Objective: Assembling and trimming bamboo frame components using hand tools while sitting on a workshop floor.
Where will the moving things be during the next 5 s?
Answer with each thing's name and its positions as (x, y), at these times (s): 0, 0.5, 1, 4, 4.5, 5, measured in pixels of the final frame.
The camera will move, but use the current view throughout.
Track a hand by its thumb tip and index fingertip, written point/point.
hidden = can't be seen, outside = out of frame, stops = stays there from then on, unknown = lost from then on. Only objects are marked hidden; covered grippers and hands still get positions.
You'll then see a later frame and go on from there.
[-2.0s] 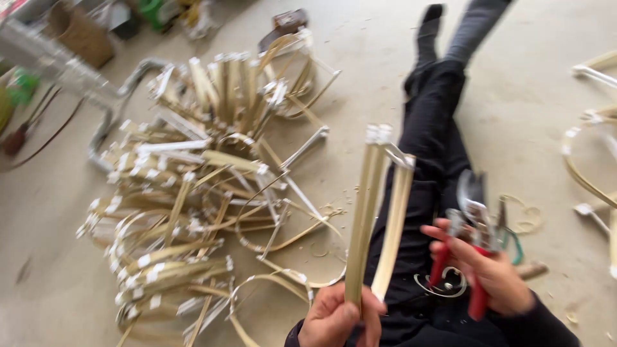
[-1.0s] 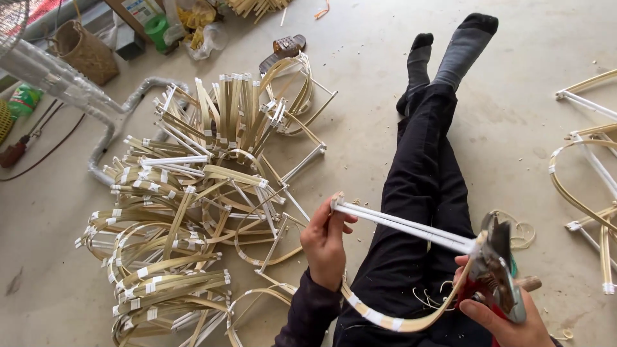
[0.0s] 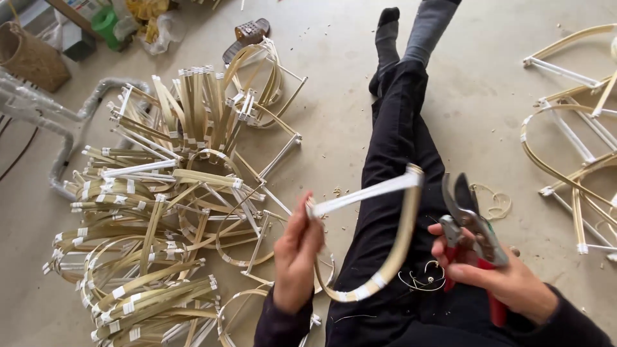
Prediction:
red-handled pruning shears: (470, 239) (422, 239) (532, 232) hidden hidden hidden
D-shaped bamboo frame: (366, 236) (402, 293) (397, 297) hidden hidden hidden
left hand: (321, 232)/(316, 200) (402, 270)/(404, 241) (381, 243)/(392, 228) unknown
right hand: (448, 265)/(435, 228) (403, 263)/(401, 242) (492, 236)/(512, 190) unknown

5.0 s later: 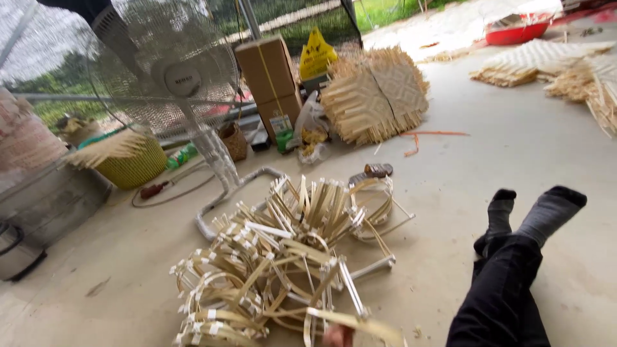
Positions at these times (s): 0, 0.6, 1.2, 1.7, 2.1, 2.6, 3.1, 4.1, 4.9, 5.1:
D-shaped bamboo frame: hidden (391, 288) (398, 282) outside outside outside outside outside outside outside
D-shaped bamboo frame: hidden (396, 333) outside stops
right hand: (582, 343)/(581, 324) outside outside outside outside outside outside outside outside outside

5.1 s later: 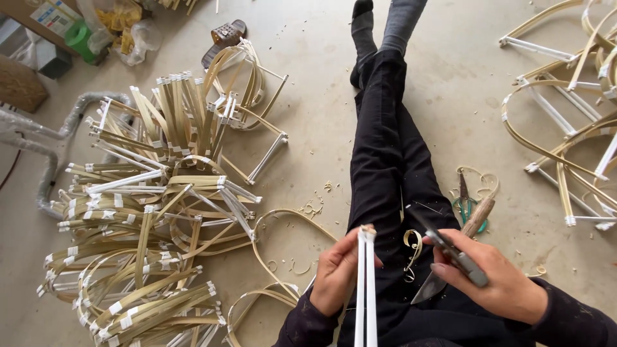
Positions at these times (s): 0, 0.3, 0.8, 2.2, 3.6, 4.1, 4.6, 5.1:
red-handled pruning shears: (451, 253) (454, 247) hidden (530, 191) (420, 264) (459, 231) (395, 227) (499, 223)
D-shaped bamboo frame: (365, 289) (379, 252) (548, 110) hidden hidden hidden hidden hidden
D-shaped bamboo frame: (294, 251) (294, 251) (294, 251) (372, 285) (393, 301) (380, 256) (370, 221) (401, 262)
left hand: (360, 246)/(372, 227) (319, 218)/(325, 199) (296, 219)/(291, 204) (366, 243)/(377, 230) (382, 270)/(398, 260) unknown
right hand: (435, 270)/(430, 236) (437, 281)/(423, 249) (577, 197)/(557, 198) (460, 219)/(478, 173) (428, 272)/(415, 246) (441, 263)/(428, 232) (385, 246)/(391, 226) (476, 237)/(492, 194)

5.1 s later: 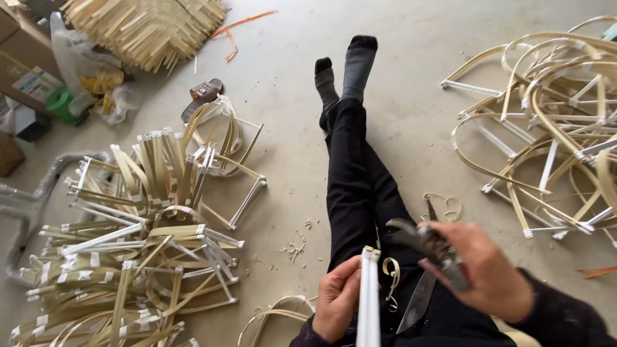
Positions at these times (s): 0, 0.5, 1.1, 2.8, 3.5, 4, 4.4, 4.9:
red-handled pruning shears: (436, 251) (411, 272) (404, 330) (404, 330) (423, 320) (428, 257) (432, 270) (405, 282)
wooden-handled knife: (425, 284) (419, 280) (412, 275) (463, 273) stops
D-shaped bamboo frame: (368, 301) (306, 319) (319, 292) hidden hidden hidden hidden hidden
D-shaped bamboo frame: (275, 323) (275, 323) (275, 323) outside outside outside (290, 346) (368, 325)
thin D-shaped bamboo frame: hidden hidden hidden outside outside (259, 304) (263, 312) (263, 312)
left hand: (360, 273)/(370, 258) (304, 268)/(320, 255) (284, 246)/(287, 228) (282, 336)/(277, 327) (287, 318)/(291, 313) (203, 319)/(207, 312) (311, 305)/(308, 276) (353, 305)/(362, 294)
right hand: (425, 266)/(428, 227) (413, 291)/(404, 250) (429, 286)/(404, 261) (432, 298)/(420, 268) (449, 306)/(421, 286) (448, 286)/(425, 246) (428, 297)/(414, 270) (417, 286)/(398, 249)

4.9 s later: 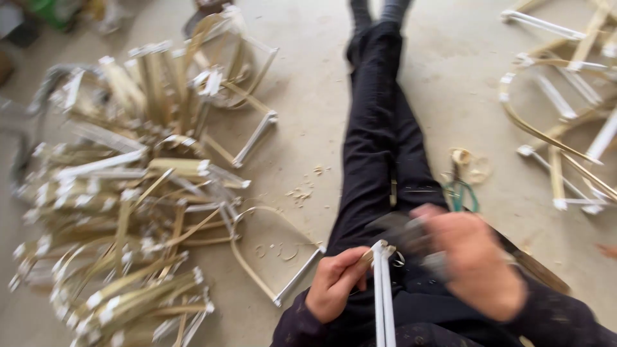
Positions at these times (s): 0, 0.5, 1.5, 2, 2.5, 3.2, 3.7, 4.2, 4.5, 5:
red-handled pruning shears: (424, 246) (401, 277) stops
green-handled scissors: (459, 188) (459, 188) (442, 273) (414, 274) (448, 235) (421, 193) (423, 218) (499, 204) stops
D-shaped bamboo frame: (383, 294) (343, 277) (341, 276) (341, 280) (335, 240) (362, 252) (354, 277) (316, 281) (382, 296) (408, 331)
left hand: (363, 261)/(376, 251) (318, 238)/(323, 229) (334, 220)/(344, 204) (335, 225)/(347, 208) (292, 195)/(293, 182) (323, 296)/(308, 244) (353, 221)/(363, 207) (340, 211)/(357, 203) (379, 253)/(393, 248) (402, 319)/(411, 315)
right hand: (440, 255)/(429, 214) (443, 219)/(444, 197) (462, 252)/(424, 281) (420, 253)/(398, 285) (455, 232)/(428, 237) (395, 209)/(398, 189) (408, 220)/(407, 200) (496, 215)/(510, 203) (445, 224)/(435, 215) (416, 323)/(429, 328)

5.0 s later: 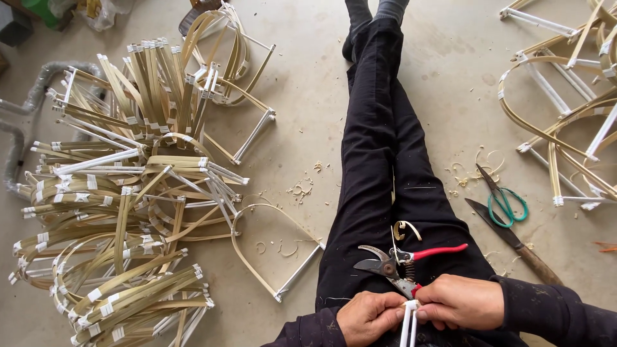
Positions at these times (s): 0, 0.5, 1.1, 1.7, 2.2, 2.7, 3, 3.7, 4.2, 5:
red-handled pruning shears: (400, 270) (400, 270) (400, 270) (412, 253) (420, 267) (412, 265) (417, 266) (395, 260) (399, 264) (399, 264)
D-shaped bamboo frame: (409, 325) (411, 329) (393, 310) (364, 294) (381, 298) (385, 297) (390, 301) (327, 269) (367, 264) (387, 288)
left hand: (403, 313)/(412, 309) (407, 324)/(413, 318) (393, 295)/(400, 290) (358, 253)/(368, 237) (374, 261)/(384, 249) (377, 260)/(387, 245) (387, 266)/(399, 254) (283, 219)/(283, 199) (309, 275)/(318, 236) (387, 245)/(402, 232)
right hand: (418, 316)/(430, 321) (419, 327)/(430, 333) (409, 297)/(414, 303) (437, 285)/(411, 231) (416, 280)/(403, 255) (426, 278)/(409, 233) (421, 280)/(411, 234) (398, 290)/(394, 226) (403, 240)/(388, 240) (399, 283)/(397, 238)

